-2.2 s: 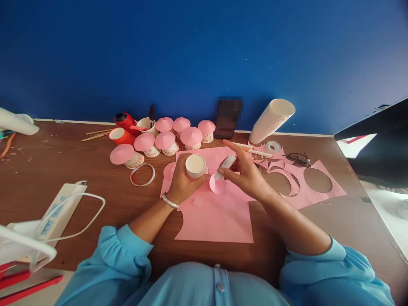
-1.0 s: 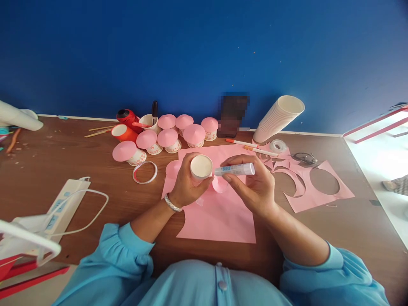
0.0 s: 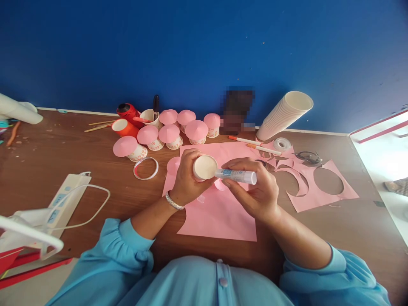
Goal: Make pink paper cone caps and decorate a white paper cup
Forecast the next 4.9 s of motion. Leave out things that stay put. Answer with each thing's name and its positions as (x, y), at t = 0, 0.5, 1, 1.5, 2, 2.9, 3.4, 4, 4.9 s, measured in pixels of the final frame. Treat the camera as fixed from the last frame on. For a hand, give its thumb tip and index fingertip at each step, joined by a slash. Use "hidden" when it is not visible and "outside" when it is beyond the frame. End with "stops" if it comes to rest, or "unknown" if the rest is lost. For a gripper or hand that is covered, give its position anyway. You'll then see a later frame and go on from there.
white paper cup: (205, 167) (207, 171) (207, 170) (210, 175) (209, 174) (210, 176) (209, 172) (209, 169) (210, 168)
white and blue glue tube: (237, 176) (240, 169) (244, 168) (241, 163) (237, 170) (227, 170) (226, 179) (240, 164) (232, 175)
left hand: (219, 174)/(205, 158) (219, 176)/(207, 159) (220, 177)/(207, 159) (223, 182)/(212, 165) (222, 183)/(214, 164) (214, 182)/(216, 167) (217, 179)/(214, 167) (216, 175)/(209, 161) (212, 174)/(208, 161)
right hand: (223, 180)/(229, 170) (228, 172)/(233, 164) (230, 172)/(236, 164) (229, 167)/(233, 160) (223, 176)/(228, 167) (217, 171)/(220, 167) (214, 182)/(217, 177) (228, 167)/(233, 163) (222, 177)/(225, 174)

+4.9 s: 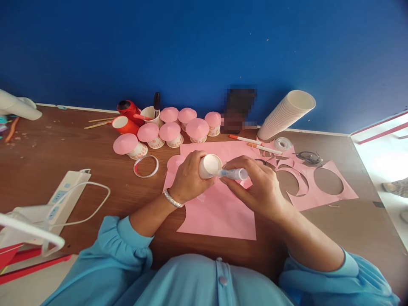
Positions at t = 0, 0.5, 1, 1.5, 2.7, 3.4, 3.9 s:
white paper cup: (210, 167) (210, 167) (207, 165) (208, 165) (207, 169) (198, 167) (199, 171)
white and blue glue tube: (233, 173) (230, 179) (247, 163) (239, 170) (250, 159) (250, 167) (238, 176)
left hand: (213, 172)/(209, 159) (214, 174)/(208, 159) (216, 173)/(207, 158) (218, 174)/(208, 158) (221, 181)/(212, 160) (204, 177)/(194, 157) (203, 181)/(197, 158)
right hand: (223, 176)/(226, 172) (221, 179)/(223, 175) (235, 165)/(240, 160) (225, 174)/(230, 166) (240, 160)/(244, 156) (250, 167)/(250, 161) (241, 174)/(237, 171)

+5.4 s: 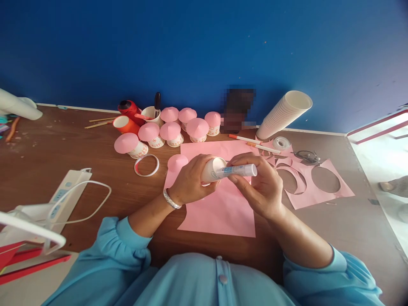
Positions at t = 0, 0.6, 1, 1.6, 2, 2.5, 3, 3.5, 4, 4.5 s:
white paper cup: (213, 170) (215, 175) (212, 174) (213, 170) (212, 168) (209, 170) (199, 166) stops
white and blue glue tube: (237, 171) (233, 164) (232, 165) (246, 172) (247, 172) (247, 162) (238, 165) (226, 177) (210, 186) (210, 187)
left hand: (215, 178)/(219, 161) (213, 180)/(221, 163) (213, 179)/(219, 162) (216, 178)/(216, 161) (218, 178)/(215, 160) (217, 180)/(216, 161) (205, 175)/(200, 159) (200, 190)/(192, 165) (211, 188)/(210, 184) (214, 190)/(208, 188)
right hand: (228, 175)/(232, 167) (226, 167)/(228, 162) (224, 169)/(227, 164) (237, 175)/(239, 170) (238, 176)/(241, 168) (239, 164)/(243, 159) (239, 165)/(240, 162) (232, 176)/(228, 175) (219, 195)/(215, 193) (217, 195)/(213, 195)

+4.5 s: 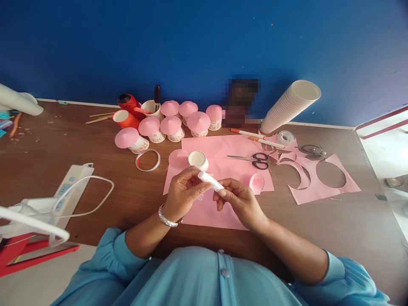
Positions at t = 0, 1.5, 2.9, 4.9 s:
white and blue glue tube: (211, 181) (211, 182) (213, 183) (251, 143)
left hand: (215, 185)/(209, 182) (211, 182)/(205, 183) (212, 184)/(205, 185) (188, 165)/(186, 150)
right hand: (218, 190)/(214, 190) (220, 191)/(223, 187) (221, 189)/(218, 187) (259, 146)/(253, 140)

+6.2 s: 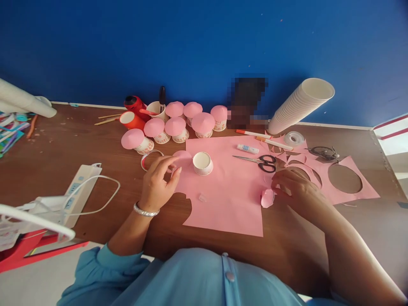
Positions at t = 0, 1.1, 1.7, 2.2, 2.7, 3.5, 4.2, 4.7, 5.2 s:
pink paper cone cap: (267, 198) (204, 174) (202, 161) (203, 161) (203, 161) (203, 162) stops
left hand: (178, 168)/(181, 159) (200, 170)/(195, 173) (198, 157)/(195, 156) (197, 158)/(194, 156) (196, 158)/(193, 155) (197, 157)/(195, 153) (197, 156)/(196, 155) (199, 159)/(198, 156) (198, 160)/(195, 141)
right hand: (277, 185)/(273, 189) (212, 177)/(215, 182) (209, 161)/(215, 172) (209, 161)/(214, 172) (209, 160)/(215, 172) (210, 160)/(217, 172) (200, 174)/(198, 152) (200, 172)/(196, 155) (198, 176)/(199, 147)

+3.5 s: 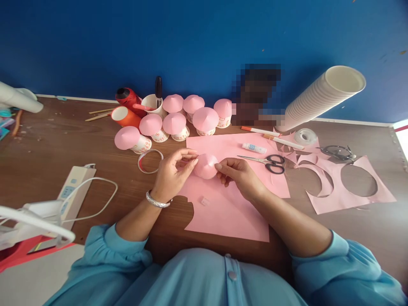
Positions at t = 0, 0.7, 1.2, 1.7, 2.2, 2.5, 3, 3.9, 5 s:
left hand: (199, 159)/(196, 154) (199, 158)/(198, 156) (201, 161)/(199, 157) (201, 164)/(197, 142) (225, 177)/(228, 145) (225, 172)/(229, 153) (227, 171)/(229, 155) (229, 178)/(230, 164) (212, 194)/(210, 143)
right hand: (214, 164)/(221, 175) (202, 179)/(200, 154) (203, 176)/(197, 158) (201, 181)/(202, 149) (261, 176)/(273, 146) (264, 182)/(266, 164) (261, 182)/(259, 167) (256, 183)/(251, 174) (203, 181)/(202, 155)

